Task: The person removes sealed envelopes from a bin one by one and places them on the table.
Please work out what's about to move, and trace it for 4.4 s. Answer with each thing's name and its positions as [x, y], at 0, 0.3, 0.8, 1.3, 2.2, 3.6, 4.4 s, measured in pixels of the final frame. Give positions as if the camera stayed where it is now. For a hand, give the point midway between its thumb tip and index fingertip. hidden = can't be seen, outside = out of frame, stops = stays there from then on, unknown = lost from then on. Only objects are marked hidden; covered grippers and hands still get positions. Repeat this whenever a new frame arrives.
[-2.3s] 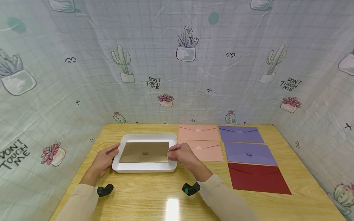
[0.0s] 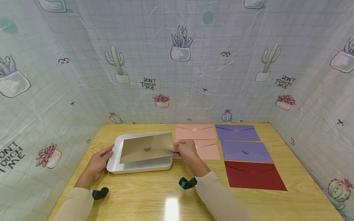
gold envelope: [147, 148] [151, 149] [158, 153] [166, 154] [176, 157] [196, 162] [201, 168]
right hand: [171, 148] [175, 149] [182, 152] [190, 155] [201, 159] [221, 166] [226, 173]

